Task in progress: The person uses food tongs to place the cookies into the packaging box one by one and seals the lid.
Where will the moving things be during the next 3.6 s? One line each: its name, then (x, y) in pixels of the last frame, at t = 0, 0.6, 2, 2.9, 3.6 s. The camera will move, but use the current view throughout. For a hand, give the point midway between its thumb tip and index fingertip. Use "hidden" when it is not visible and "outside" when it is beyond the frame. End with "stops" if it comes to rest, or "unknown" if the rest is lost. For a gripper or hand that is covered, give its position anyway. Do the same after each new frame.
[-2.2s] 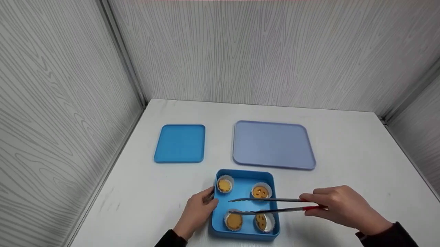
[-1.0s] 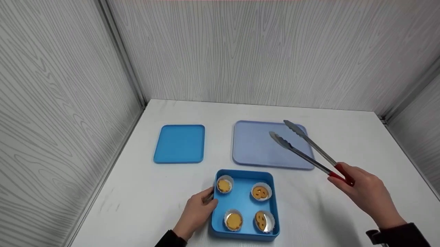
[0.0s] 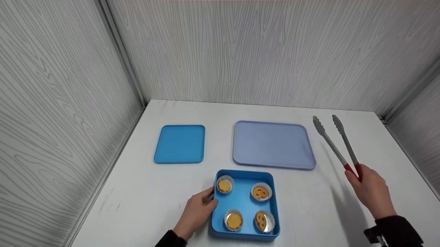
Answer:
metal tongs with red handles: (345, 155) (343, 164) (342, 170) stops

